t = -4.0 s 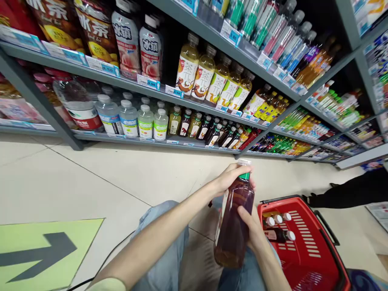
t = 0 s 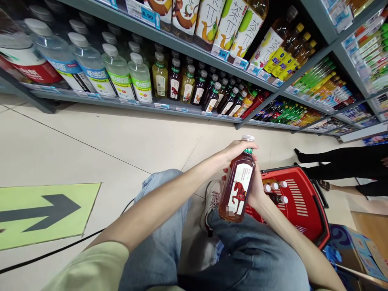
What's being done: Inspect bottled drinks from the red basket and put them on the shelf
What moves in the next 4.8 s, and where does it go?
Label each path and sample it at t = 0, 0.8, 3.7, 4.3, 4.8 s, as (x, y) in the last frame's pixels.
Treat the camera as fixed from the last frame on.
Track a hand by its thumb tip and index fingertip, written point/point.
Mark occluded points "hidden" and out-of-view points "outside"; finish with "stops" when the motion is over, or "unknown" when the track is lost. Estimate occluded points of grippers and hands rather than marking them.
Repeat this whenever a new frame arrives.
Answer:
dark red tea bottle with horse label: (238, 183) (240, 177) (242, 183) (247, 188) (244, 189)
left hand: (264, 146)/(255, 150) (254, 136)/(248, 142) (261, 143)/(256, 147) (272, 147)/(264, 151) (266, 147)/(259, 150)

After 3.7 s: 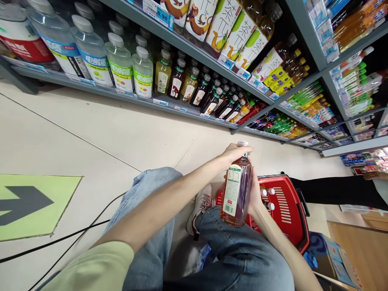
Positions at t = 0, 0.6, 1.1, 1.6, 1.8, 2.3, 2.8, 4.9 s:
dark red tea bottle with horse label: (237, 188) (242, 192) (239, 193) (239, 193) (237, 192) (231, 182) (230, 175) (174, 92)
left hand: (257, 151)/(252, 154) (268, 155)/(260, 158) (263, 154)/(256, 156) (263, 155)/(257, 156) (264, 155)/(259, 155) (251, 157)/(248, 149) (256, 166)/(246, 157) (187, 84)/(184, 79)

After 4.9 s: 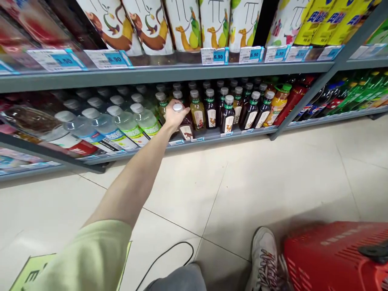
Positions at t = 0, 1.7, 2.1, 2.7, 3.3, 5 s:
yellow tea bottle with flower label: (384, 283) (384, 283) (384, 283) (384, 283) (384, 283) outside
left hand: (190, 110)/(184, 106) (190, 137)/(192, 121) outside outside outside outside/(316, 273)

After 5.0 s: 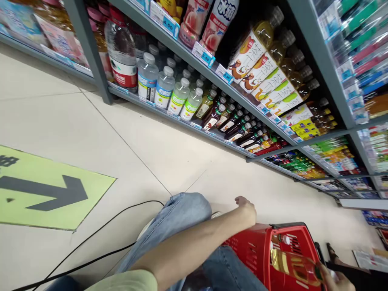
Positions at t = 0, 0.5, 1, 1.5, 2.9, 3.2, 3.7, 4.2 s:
yellow tea bottle with flower label: (297, 268) (311, 240) (296, 232) (304, 265) (270, 244) stops
left hand: (249, 223)/(255, 217) (269, 240)/(295, 213) (272, 227)/(292, 211) (302, 218)/(302, 234) unknown
right hand: (317, 261)/(330, 273) (356, 249)/(362, 261) (326, 242)/(315, 225) (359, 272)/(339, 254) (293, 219)/(291, 220) stops

